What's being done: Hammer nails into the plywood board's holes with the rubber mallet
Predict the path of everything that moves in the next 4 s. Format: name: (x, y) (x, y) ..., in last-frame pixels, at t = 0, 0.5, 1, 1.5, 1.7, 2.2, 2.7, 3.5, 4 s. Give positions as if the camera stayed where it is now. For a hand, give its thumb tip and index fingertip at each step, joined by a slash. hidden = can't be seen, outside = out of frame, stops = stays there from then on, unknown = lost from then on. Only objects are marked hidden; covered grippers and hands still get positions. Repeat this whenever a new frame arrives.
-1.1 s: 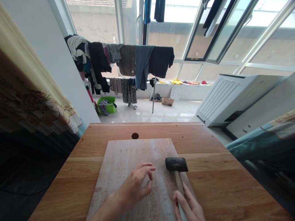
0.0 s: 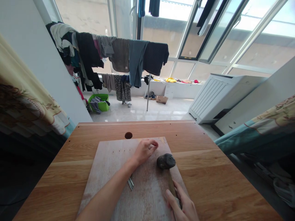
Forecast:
black rubber mallet: (167, 168) (166, 168) (166, 167) (169, 152) (166, 151) (165, 150) (164, 151) (170, 162) (170, 161)
left hand: (156, 147)/(158, 148) (156, 147)/(158, 147) (157, 148)/(158, 148) (156, 148)/(159, 144) (156, 148)/(160, 143) (155, 148)/(160, 142) (154, 149)/(160, 143) (136, 165)/(144, 168) (131, 174)/(133, 178)
right hand: (169, 189)/(167, 181) (169, 189)/(169, 181) (168, 187)/(166, 181) (168, 164)/(166, 161) (165, 164)/(164, 162) (164, 162)/(163, 161) (163, 164)/(163, 164) (170, 177)/(167, 177) (170, 178)/(168, 176)

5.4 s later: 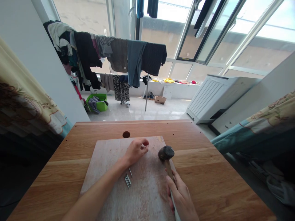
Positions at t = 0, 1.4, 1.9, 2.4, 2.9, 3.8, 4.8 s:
black rubber mallet: (167, 160) (168, 160) (159, 153) (153, 149) (153, 149) (161, 164) (161, 164)
steel nail: (130, 172) (130, 172) (130, 172) (130, 172) (130, 172) hidden (139, 146)
left hand: (146, 147)/(148, 146) (147, 147)/(150, 147) (147, 147)/(149, 142) (146, 147)/(150, 141) (145, 147)/(149, 144) (129, 170)/(135, 173) (139, 147)/(141, 148)
right hand: (166, 175)/(164, 176) (166, 175)/(164, 174) (158, 166)/(157, 166) (153, 162)/(151, 160) (152, 163)/(150, 159) (165, 184)/(166, 176) (164, 184)/(163, 176)

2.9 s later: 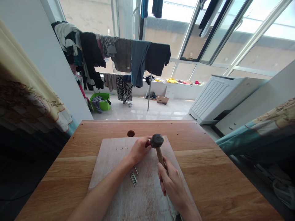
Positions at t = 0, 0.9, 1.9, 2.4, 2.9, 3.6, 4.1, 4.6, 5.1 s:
black rubber mallet: (159, 149) (166, 164) (166, 164) (166, 164) (165, 164) (150, 149) (151, 150) (158, 161) (158, 161)
steel nail: (136, 171) hidden (144, 145) stops
left hand: (150, 146)/(153, 143) (135, 169)/(141, 172) (143, 147)/(145, 147) (144, 146)/(146, 146) (145, 147)/(147, 145) (142, 147)/(147, 141) (143, 147)/(148, 141) (134, 166)/(140, 166) (133, 178)/(136, 181)
right hand: (158, 162)/(155, 158) (170, 183)/(171, 176) (169, 183)/(168, 175) (169, 183)/(168, 175) (168, 182)/(167, 175) (151, 163)/(149, 160) (151, 163)/(149, 159) (158, 177)/(156, 172) (158, 177)/(156, 172)

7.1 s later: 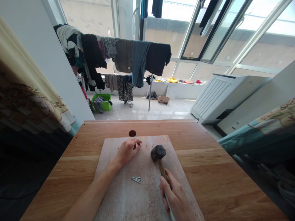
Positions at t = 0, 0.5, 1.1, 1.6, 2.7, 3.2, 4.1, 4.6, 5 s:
black rubber mallet: (159, 160) (149, 146) (146, 145) (146, 148) (154, 162) stops
left hand: (139, 146)/(142, 145) (139, 146)/(142, 138) stops
right hand: (160, 175)/(157, 170) (148, 159)/(147, 157) (146, 159)/(144, 155) (146, 160)/(145, 157) (156, 178)/(154, 172) stops

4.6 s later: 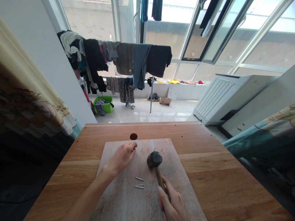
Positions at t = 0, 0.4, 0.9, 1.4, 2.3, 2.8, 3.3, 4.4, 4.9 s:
black rubber mallet: (156, 167) (156, 167) (153, 163) (141, 151) hidden hidden hidden (133, 152) (136, 155)
steel nail: (139, 179) (139, 179) (139, 179) (139, 179) (139, 179) (134, 161) (129, 148) (128, 151) (129, 151)
left hand: (132, 150)/(136, 151) (134, 149)/(138, 148) (135, 150)/(139, 148) (132, 152)/(136, 147) (133, 156)/(133, 156) (134, 181)/(139, 183) (129, 147)/(131, 146) (126, 153)/(129, 149) (127, 154)/(128, 148)
right hand: (159, 185)/(157, 178) (159, 185)/(156, 178) (155, 180)/(153, 173) (140, 165)/(139, 160) unknown

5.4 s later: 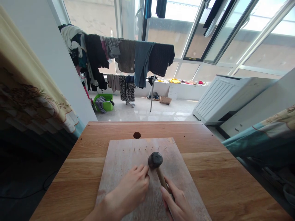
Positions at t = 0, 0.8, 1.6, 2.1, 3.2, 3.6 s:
black rubber mallet: (157, 168) (158, 168) (153, 166) (135, 149) (142, 155) (156, 167)
left hand: (145, 187)/(146, 186) (129, 148)/(130, 147) (129, 149)/(131, 149) (126, 151)/(130, 147) (127, 150)/(127, 143) (146, 192)/(148, 193)
right hand: (163, 186)/(160, 178) (162, 187)/(158, 179) (158, 186)/(156, 177) (136, 165)/(133, 160) (143, 172)/(141, 167) (160, 186)/(157, 178)

